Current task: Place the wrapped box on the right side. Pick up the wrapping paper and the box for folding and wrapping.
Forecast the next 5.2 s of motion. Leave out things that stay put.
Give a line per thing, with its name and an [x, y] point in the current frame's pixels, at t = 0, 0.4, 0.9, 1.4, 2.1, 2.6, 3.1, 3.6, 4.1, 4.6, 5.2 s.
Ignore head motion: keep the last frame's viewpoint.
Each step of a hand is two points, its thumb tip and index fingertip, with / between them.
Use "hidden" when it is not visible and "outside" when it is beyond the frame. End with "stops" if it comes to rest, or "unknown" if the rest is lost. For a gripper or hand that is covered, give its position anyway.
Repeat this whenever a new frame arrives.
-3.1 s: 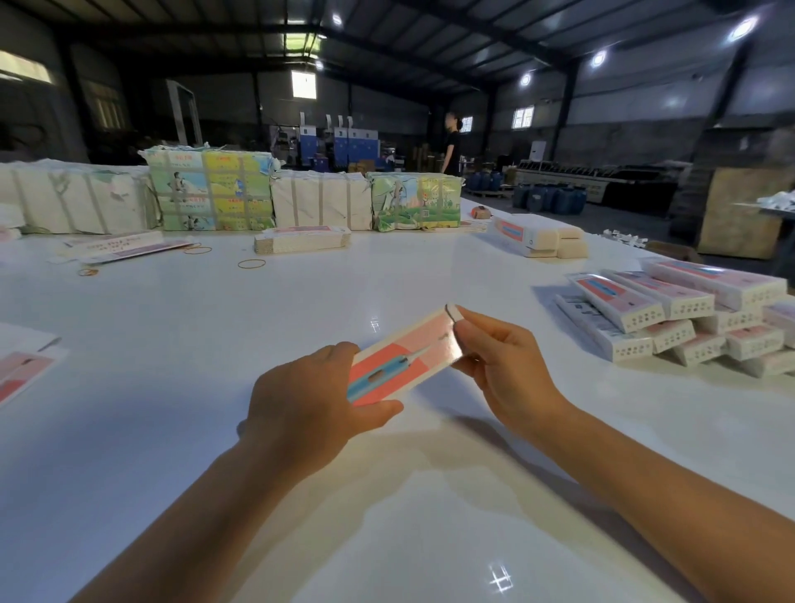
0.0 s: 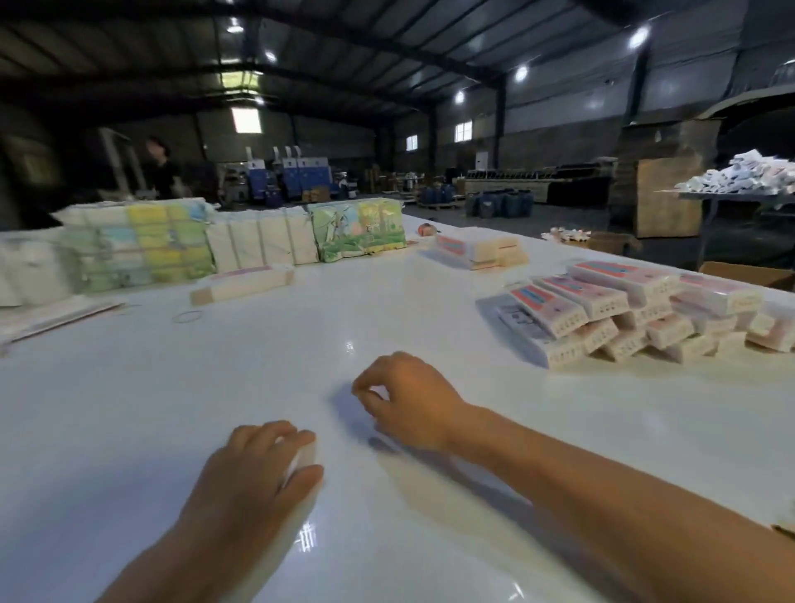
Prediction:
pink and white toothbrush box: outside outside hidden hidden [239, 451] [246, 457] [249, 442] [240, 439] [255, 451] [248, 447] [236, 449]
left hand: [309, 469]/[327, 420] [285, 426]/[279, 404] unknown
right hand: [367, 389]/[362, 398] [339, 433]/[333, 443] unknown

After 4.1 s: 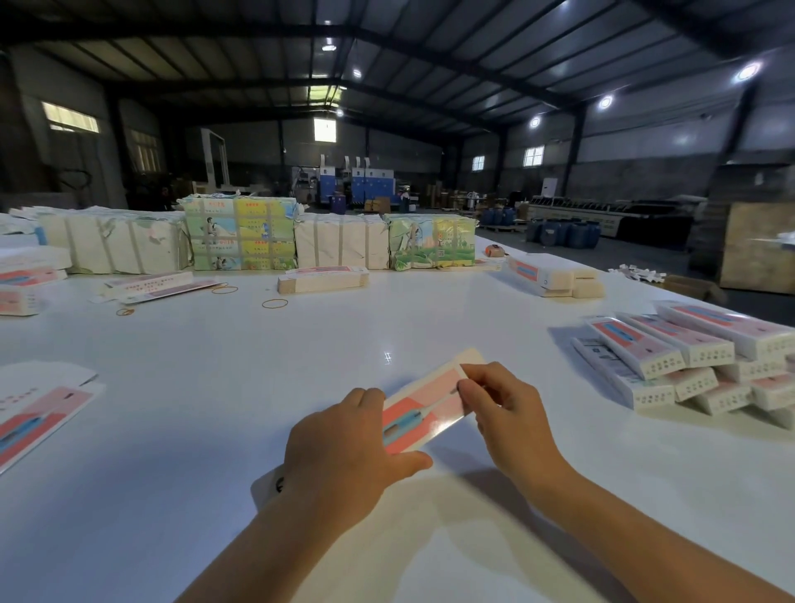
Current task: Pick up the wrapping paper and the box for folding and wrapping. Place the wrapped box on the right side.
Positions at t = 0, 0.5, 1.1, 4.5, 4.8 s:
left hand: [436, 449]/[384, 400] [436, 441]/[389, 403] [423, 434]/[378, 383] unknown
right hand: [462, 380]/[445, 382] [462, 373]/[451, 374] [464, 362]/[444, 355] unknown

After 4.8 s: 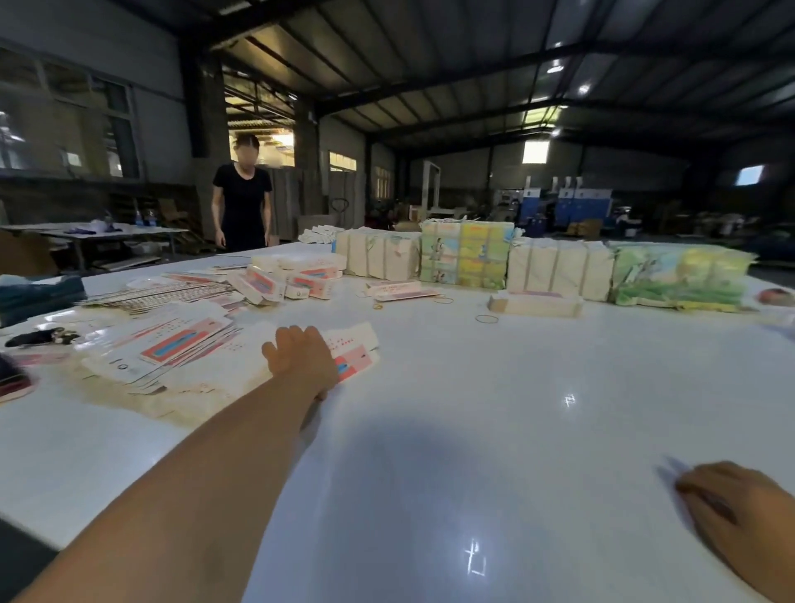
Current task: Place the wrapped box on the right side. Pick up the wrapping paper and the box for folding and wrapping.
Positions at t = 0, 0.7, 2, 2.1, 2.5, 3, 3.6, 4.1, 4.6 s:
pink and white toothbrush box: hidden [588, 440] [617, 461] [616, 449] [616, 436] [620, 452] [640, 458] [616, 452] [620, 452]

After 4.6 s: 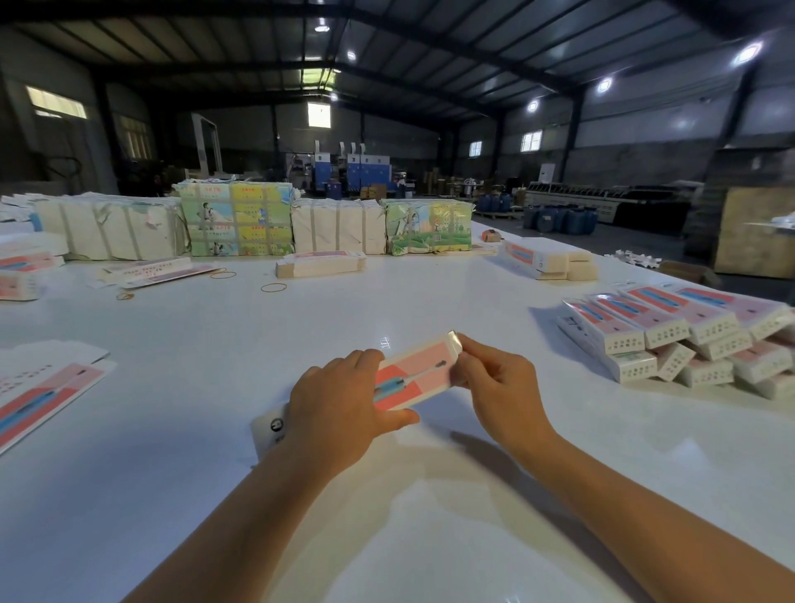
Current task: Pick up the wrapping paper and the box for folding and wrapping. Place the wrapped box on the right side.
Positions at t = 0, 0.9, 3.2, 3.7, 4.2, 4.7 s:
pink and white toothbrush box: [34, 394] [34, 394] [34, 394] [135, 381] [217, 370] [286, 361]
left hand: [420, 401]/[384, 358] [425, 396]/[378, 361] [288, 355]/[281, 340] unknown
right hand: [463, 349]/[428, 347] [439, 351]/[430, 333] [412, 407]/[419, 419] unknown

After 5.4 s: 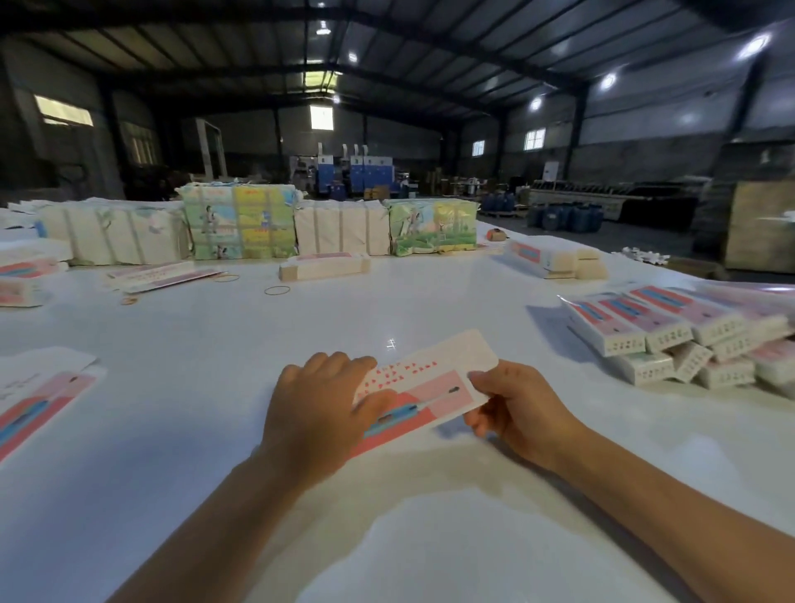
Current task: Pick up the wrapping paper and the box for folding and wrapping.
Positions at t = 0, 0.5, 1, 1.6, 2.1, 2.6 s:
pink and white toothbrush box: [381, 405] [361, 386] [351, 378] [360, 397] stops
left hand: [397, 391]/[375, 353] [403, 391]/[373, 343] [396, 382]/[359, 355] [412, 405]/[372, 362] [418, 397]/[378, 364] [411, 394]/[377, 354]
right hand: [466, 380]/[455, 390] [446, 368]/[428, 366] [434, 348]/[428, 331] [432, 352]/[422, 347] [425, 346]/[467, 309] [424, 343]/[400, 341]

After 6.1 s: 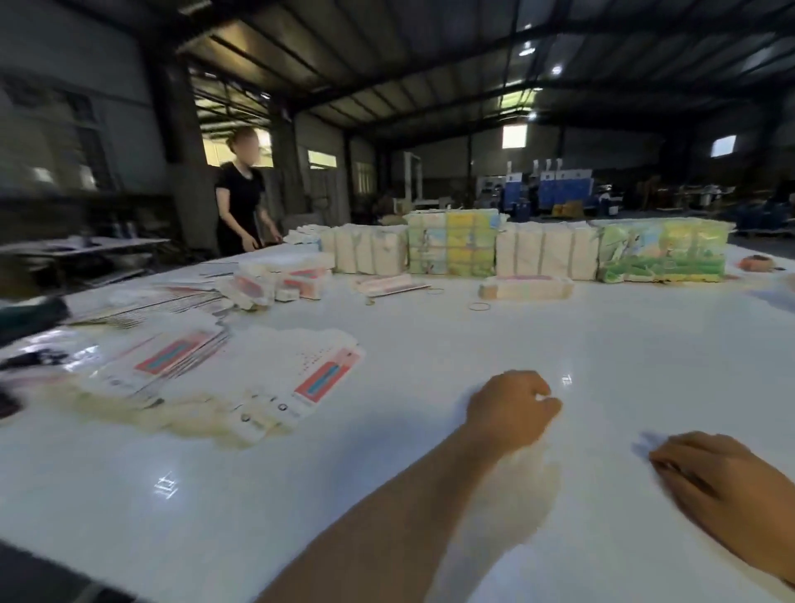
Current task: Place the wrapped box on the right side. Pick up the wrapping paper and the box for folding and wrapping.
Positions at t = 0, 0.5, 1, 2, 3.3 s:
pink and white toothbrush box: [304, 378] hidden hidden [580, 441] [578, 413]

